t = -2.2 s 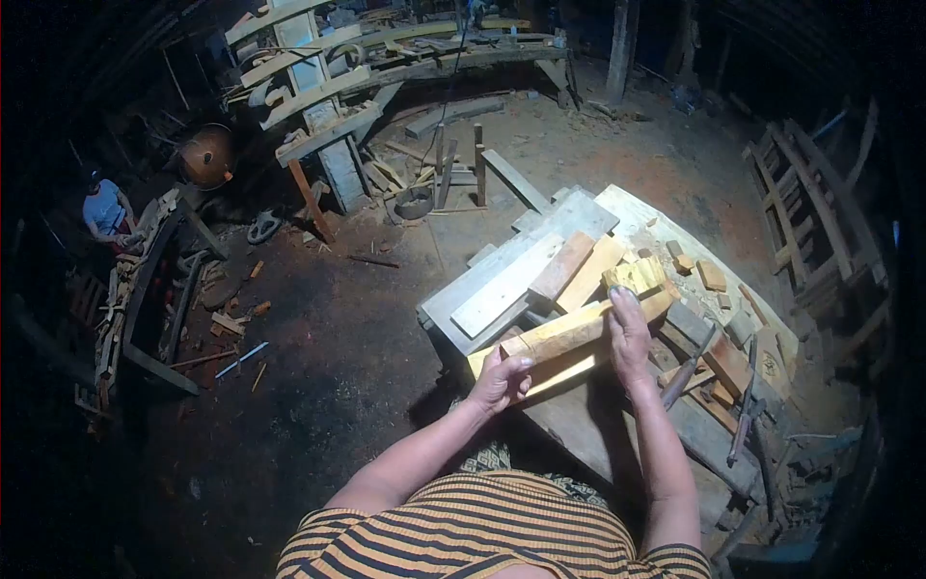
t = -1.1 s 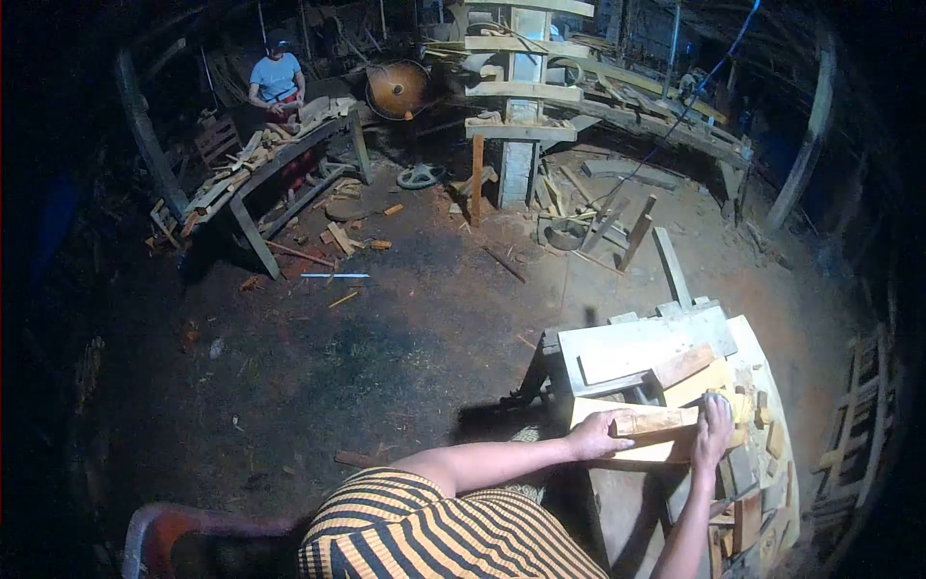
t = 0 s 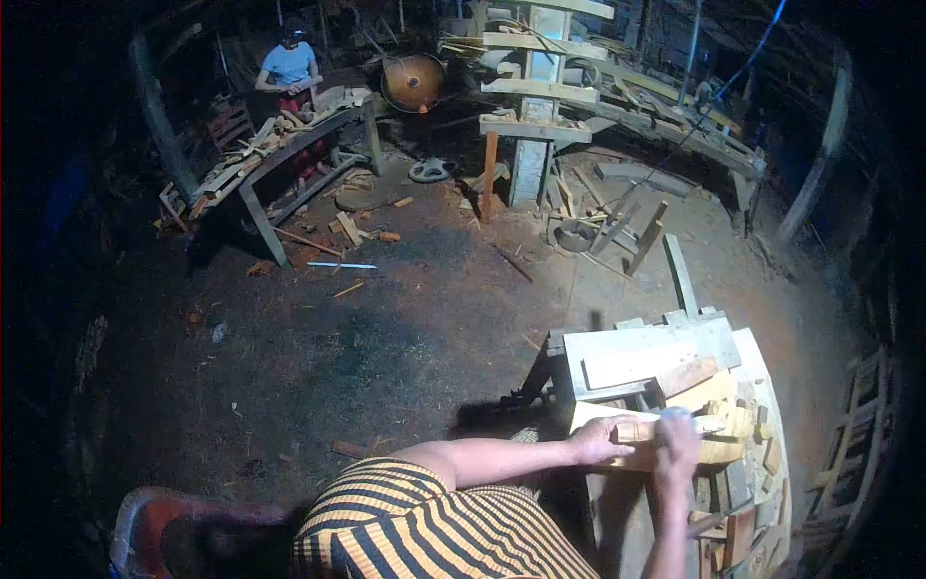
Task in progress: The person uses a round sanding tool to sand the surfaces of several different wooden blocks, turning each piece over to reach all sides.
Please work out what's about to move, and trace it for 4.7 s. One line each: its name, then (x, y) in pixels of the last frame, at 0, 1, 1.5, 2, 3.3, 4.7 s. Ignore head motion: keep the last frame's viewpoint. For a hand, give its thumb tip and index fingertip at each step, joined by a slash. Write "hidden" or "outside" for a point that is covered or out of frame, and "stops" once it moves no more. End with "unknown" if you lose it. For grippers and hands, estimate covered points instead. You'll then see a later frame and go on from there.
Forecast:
round grey sanding disc: (674, 420) (723, 440) (709, 435) (719, 569) outside outside
long yellow squared wood block: (663, 428) (656, 432) (655, 426) (662, 425) (738, 487) (738, 485)
reddish-brown wood block with a grey side: (684, 378) (684, 378) (684, 378) (684, 378) (684, 378) (683, 417)
left hand: (632, 452)/(638, 423) (635, 454)/(640, 431) (632, 454)/(640, 427) (635, 451)/(636, 425) (696, 516)/(723, 501) (667, 425)/(667, 397)
right hand: (666, 444)/(666, 417) (718, 447)/(718, 439) (691, 449)/(697, 432) outside/(716, 570) outside outside

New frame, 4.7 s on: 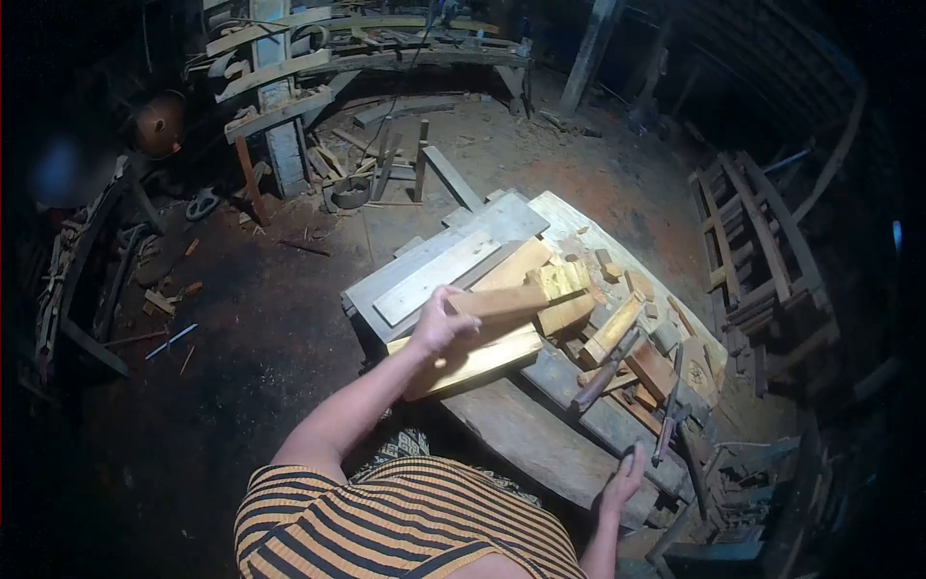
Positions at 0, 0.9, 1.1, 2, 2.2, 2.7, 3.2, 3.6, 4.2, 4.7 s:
round grey sanding disc: (628, 460) (477, 336) (466, 344) (539, 308) (464, 351) (467, 354) (468, 352) (510, 314) (473, 353) (481, 350)
reddish-brown wood block with a grey side: (499, 303) (511, 327) (504, 332) (499, 335) (498, 332) (501, 330) (500, 330) (489, 336) (502, 330) (504, 329)
left hand: (477, 320)/(463, 295) (465, 322)/(487, 330) (462, 326)/(486, 335) (466, 326)/(491, 334) (457, 324)/(479, 328) (462, 326)/(483, 331) stops
right hand: (626, 458)/(636, 443) (469, 356)/(468, 331) (471, 362)/(467, 342) (533, 312)/(534, 297) (451, 370)/(446, 353) (457, 374)/(450, 348) (455, 372)/(449, 350) (492, 328)/(494, 308) (455, 372)/(452, 349) (465, 367)/(466, 346)

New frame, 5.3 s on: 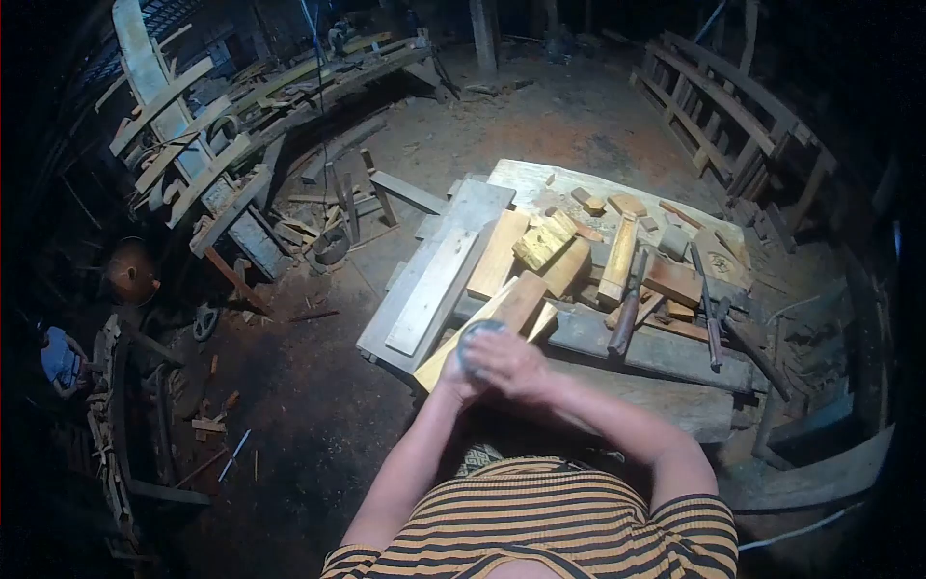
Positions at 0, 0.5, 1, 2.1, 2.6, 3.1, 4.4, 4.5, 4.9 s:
round grey sanding disc: (485, 349) (498, 349) (501, 325) (501, 349) (562, 295) (560, 287) (557, 279) (549, 278) (571, 296)
reddish-brown wood block with a grey side: (511, 311) (511, 311) (508, 316) (511, 314) (517, 324) (517, 330) (518, 323) stops
left hand: (470, 331)/(492, 327) (473, 333)/(492, 332) (475, 330)/(498, 326) (484, 331)/(497, 326) (488, 333)/(504, 325) (486, 336)/(509, 329) (507, 363)/(502, 331) stops
right hand: (484, 373)/(470, 352) (494, 373)/(481, 354) (495, 344)/(485, 333) (502, 374)/(486, 354) (559, 296)/(555, 278) (550, 293)/(547, 279) (547, 289)/(543, 272) (540, 291)/(533, 275) (563, 296)/(559, 279)

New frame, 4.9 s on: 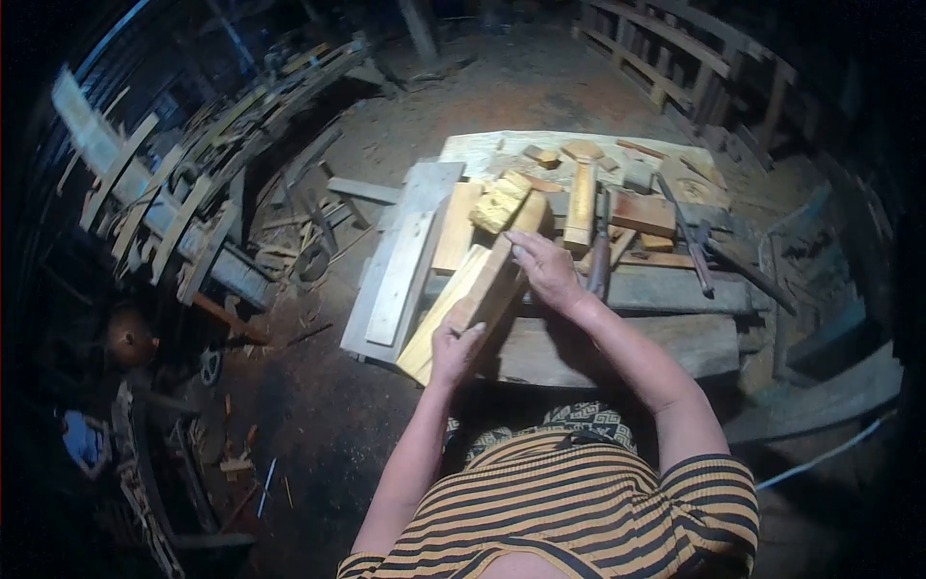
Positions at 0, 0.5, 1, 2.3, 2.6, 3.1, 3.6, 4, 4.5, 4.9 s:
round grey sanding disc: (527, 249) (671, 301) (658, 312) stops
reddish-brown wood block with a grey side: (491, 287) (529, 265) (556, 244) (540, 240) stops
short flat tan wood board: (457, 227) (457, 227) (457, 227) (457, 227) (457, 227) (457, 227) (461, 211) (461, 211) (442, 205) (476, 246)
left hand: (482, 329)/(473, 307) (490, 278)/(500, 279) (542, 265)/(557, 274) outside (426, 498)/(413, 508) (402, 278)/(388, 253) (474, 241)/(442, 240) (465, 244)/(438, 228) (429, 205)/(436, 212) (458, 278)/(462, 276)
right hand: (517, 251)/(510, 235) (691, 289)/(683, 285) (669, 304)/(668, 296) stops

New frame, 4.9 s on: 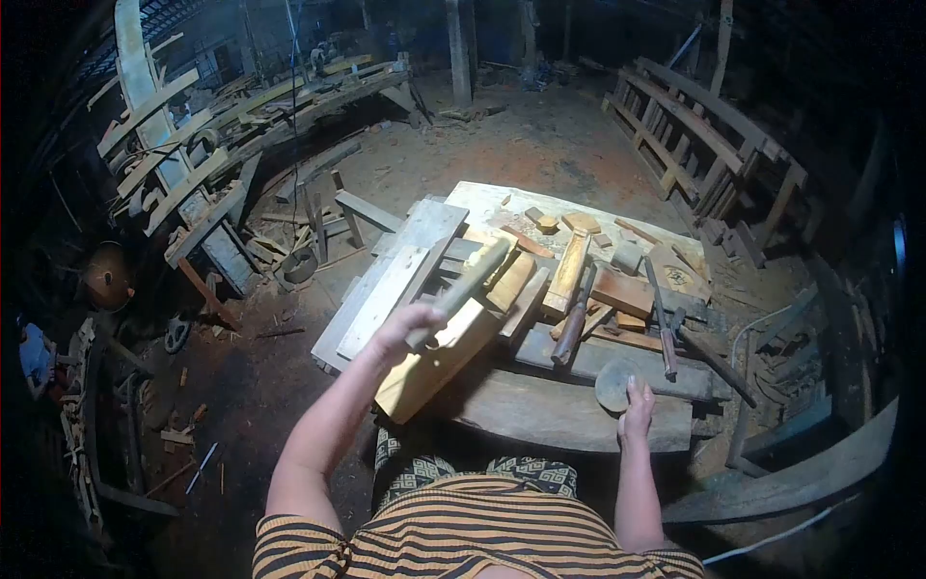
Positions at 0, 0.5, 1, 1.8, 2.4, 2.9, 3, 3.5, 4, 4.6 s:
round grey sanding disc: (619, 385) (502, 307) (488, 305) (503, 289) (462, 315) (482, 307) (428, 352) (467, 316) (480, 316) (440, 344)
short flat tan wood board: (462, 291) (468, 329) (442, 340) (453, 335) (452, 339) (453, 342) (462, 334) (453, 337) (452, 342) (460, 331)
left hand: (439, 316)/(442, 315) (447, 379)/(427, 341) (379, 335)/(415, 325) (394, 341)/(428, 332) (399, 342)/(433, 329) (397, 344)/(430, 331) (396, 346)/(426, 331) (395, 343)/(426, 329) (391, 351)/(430, 339) (398, 349)/(422, 331)
right hand: (632, 379)/(632, 372) (501, 330)/(493, 303) (488, 319)/(477, 298) (486, 294)/(486, 285) (457, 317)/(453, 304) (480, 307)/(476, 296) (429, 365)/(417, 355) (454, 325)/(451, 309) (455, 332)/(454, 325) (424, 361)/(421, 348)

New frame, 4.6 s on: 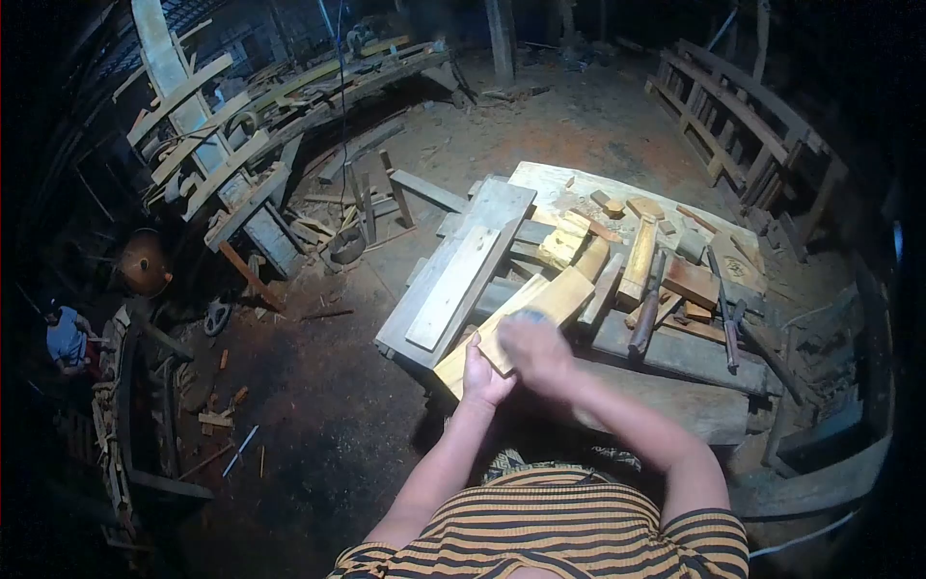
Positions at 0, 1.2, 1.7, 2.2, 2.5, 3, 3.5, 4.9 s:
round grey sanding disc: (527, 331) (524, 313) (539, 336) (530, 336) (531, 317) (547, 295) (538, 312) (577, 274)
right hand: (510, 349)/(506, 335) (511, 329)/(503, 313) (532, 361)/(523, 345) (520, 359)/(509, 341) (523, 334)/(514, 312) (539, 309)/(531, 289) (532, 322)/(523, 308) (569, 274)/(565, 262)

